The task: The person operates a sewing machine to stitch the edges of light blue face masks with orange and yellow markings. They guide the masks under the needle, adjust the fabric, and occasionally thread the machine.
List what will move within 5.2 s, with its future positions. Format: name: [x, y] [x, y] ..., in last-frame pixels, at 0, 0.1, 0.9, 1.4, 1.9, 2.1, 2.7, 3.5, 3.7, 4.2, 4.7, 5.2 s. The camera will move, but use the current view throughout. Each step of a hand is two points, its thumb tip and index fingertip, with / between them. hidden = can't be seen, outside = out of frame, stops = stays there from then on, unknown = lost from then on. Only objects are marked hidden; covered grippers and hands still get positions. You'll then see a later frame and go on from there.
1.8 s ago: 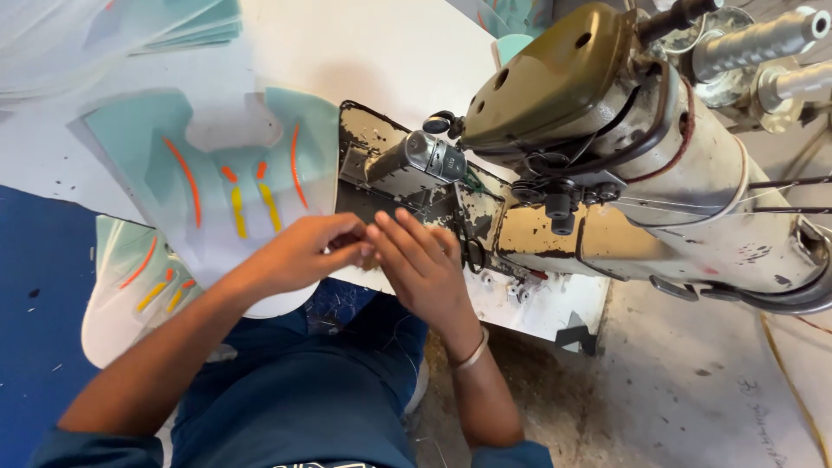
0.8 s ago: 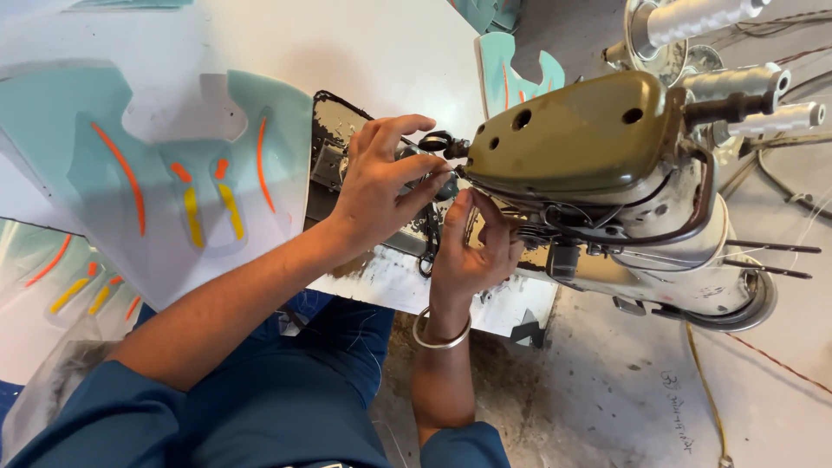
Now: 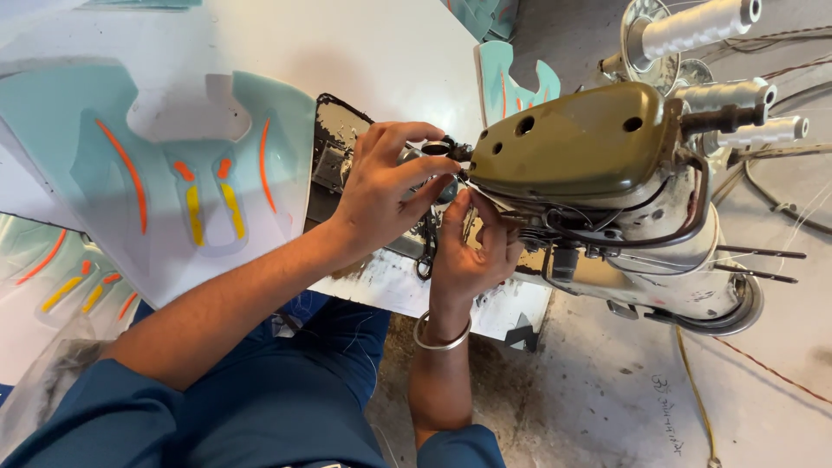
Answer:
white sewing thread: [464, 182] [464, 182] [465, 182] [462, 182] [461, 180] [459, 180] [458, 188] [457, 197] [459, 196] [461, 186] stops
left hand: [444, 182]/[451, 168] [443, 183]/[452, 171] [441, 186]/[451, 174] [439, 188]/[452, 173] [434, 190]/[451, 173] [436, 189]/[453, 174] [400, 199]/[407, 181] [441, 204]/[451, 186] [440, 198]/[442, 185] [440, 185]/[441, 172] stops
right hand: [464, 195]/[475, 191] [464, 195]/[476, 191] [463, 193]/[476, 190] [457, 193]/[470, 187] [456, 193]/[468, 188] [454, 193]/[465, 187] [514, 360]/[508, 359] [454, 209]/[461, 203] [459, 208]/[468, 201] [459, 198]/[469, 192] stops

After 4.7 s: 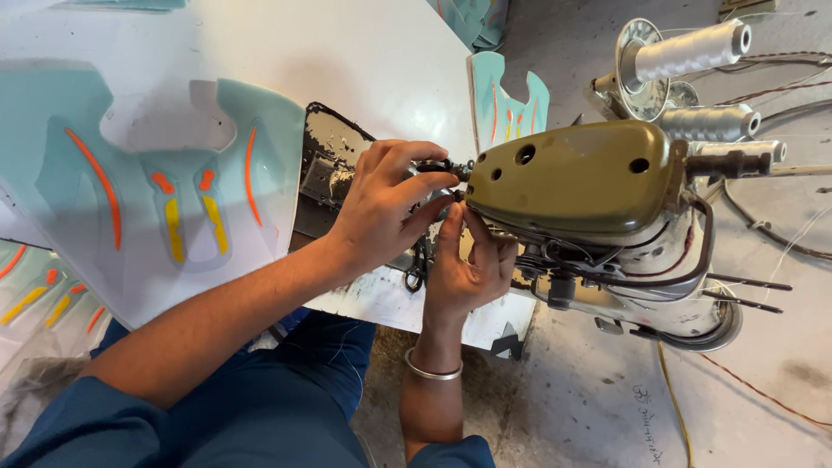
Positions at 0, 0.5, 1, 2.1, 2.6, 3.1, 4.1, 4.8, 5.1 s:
white sewing thread: [459, 199] [461, 199] [456, 195] [441, 185] [438, 182] [438, 183] [437, 187] [424, 203] [388, 249]
left hand: [441, 203]/[452, 180] [439, 203]/[450, 184] [440, 199]/[442, 188] [424, 190]/[422, 185] [423, 189]/[420, 185] [424, 190]/[419, 186] [422, 200]/[423, 191] [409, 193]/[406, 186] [386, 238]/[381, 230]
right hand: [455, 209]/[469, 204] [461, 209]/[472, 207] [452, 207]/[467, 205] [447, 206]/[443, 201] [445, 202]/[441, 201] [444, 202]/[440, 199] [437, 196]/[446, 193] [431, 201]/[451, 196] [383, 255]/[388, 251]

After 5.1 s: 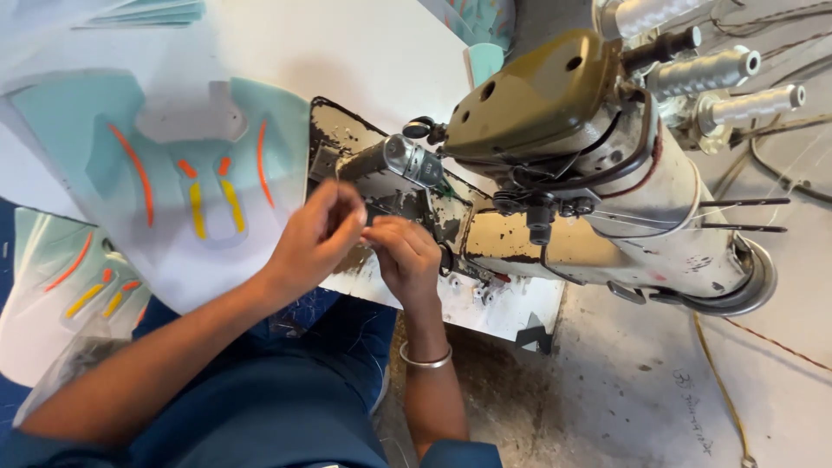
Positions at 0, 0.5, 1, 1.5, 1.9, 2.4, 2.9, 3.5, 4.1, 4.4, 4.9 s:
light blue fabric piece with orange and yellow markings: [202, 195] [202, 195] [252, 202] [344, 248] [339, 239] [342, 249] [344, 251] [340, 232] [301, 203] [320, 181] [357, 148]
white sewing thread: [368, 227] [414, 175] [404, 211] [446, 196] hidden hidden hidden hidden hidden hidden hidden
left hand: [362, 216]/[359, 210] [389, 192]/[388, 145] [325, 160]/[314, 117] [397, 199]/[401, 169] [393, 202]/[398, 172] [394, 204]/[397, 174] [395, 205]/[399, 177] [393, 195]/[395, 163] [245, 223]/[242, 200] [264, 207]/[256, 179] [306, 146]/[291, 114]
right hand: [366, 235]/[368, 230] [326, 246]/[337, 233] [388, 237]/[387, 231] [467, 211]/[457, 205] [477, 151]/[465, 143] [427, 181]/[433, 169] [439, 176]/[436, 171] [445, 205]/[431, 206] [385, 248]/[383, 219] [392, 241]/[389, 210] [398, 227]/[392, 204]

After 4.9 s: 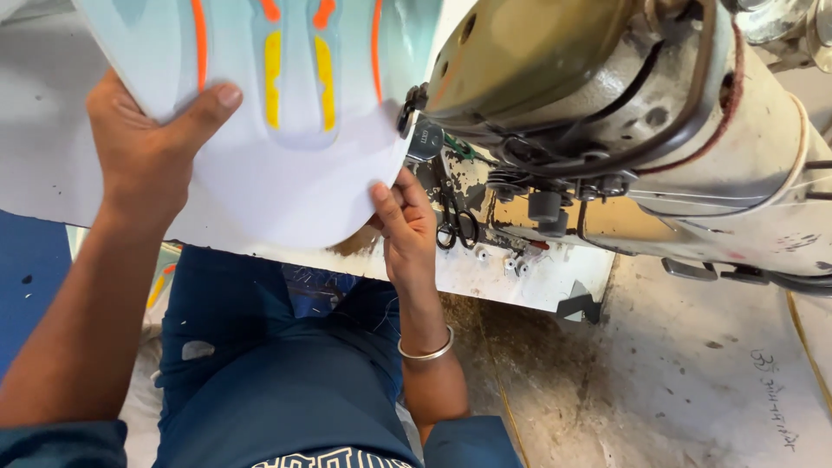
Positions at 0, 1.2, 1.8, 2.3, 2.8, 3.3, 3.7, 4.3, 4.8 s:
light blue fabric piece with orange and yellow markings: [293, 91] [315, 19] outside outside outside stops
green thread snips: [459, 147] [459, 147] [459, 147] [459, 147] [459, 147] [459, 147] [459, 147] [477, 149] [429, 277]
metal sewing machine handwheel: [806, 279] outside outside outside outside outside outside stops
left hand: [227, 96]/[203, 55] outside/[415, 37] outside [263, 93]/[297, 60] [389, 76]/[416, 25] [362, 115]/[364, 102] [337, 168]/[326, 160] [351, 156]/[340, 130] [392, 135]/[386, 77]
right hand: [381, 189]/[376, 160] outside outside outside outside outside outside [476, 150]/[488, 143] [439, 251]/[444, 249]

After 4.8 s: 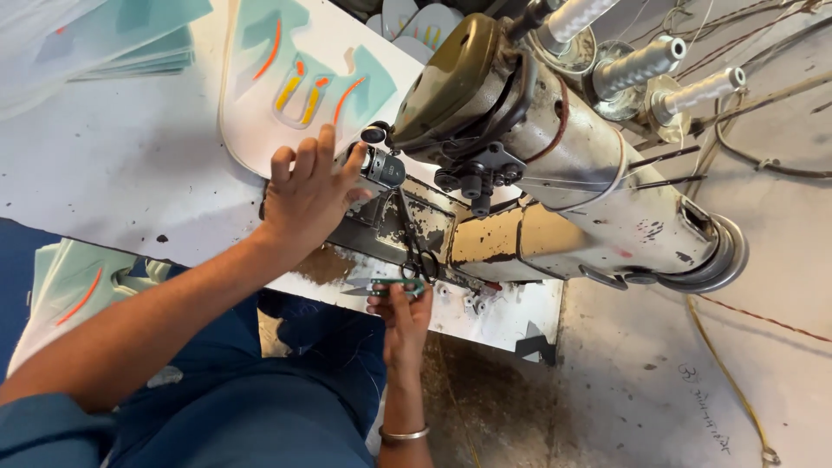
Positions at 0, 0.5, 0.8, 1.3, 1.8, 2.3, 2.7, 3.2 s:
green thread snips: [389, 287] [417, 188] [410, 178] [396, 158] [380, 258] [363, 268] stops
small metal bobbin: [362, 154] [362, 154] [362, 154] [367, 157] [322, 166] [281, 248] [295, 237] [390, 311]
left hand: [364, 187]/[360, 144] [292, 225]/[275, 235] [300, 202]/[291, 200] [366, 167]/[363, 145] [327, 174]/[326, 149] [282, 251]/[277, 241] [293, 245]/[287, 236] [369, 302]/[381, 305]
right hand: [401, 286]/[406, 287] [411, 190]/[441, 191] [417, 179]/[434, 179] [389, 162]/[416, 153] [381, 248]/[404, 241] [549, 282]/[542, 284] [532, 274]/[527, 275] [418, 336]/[407, 333]

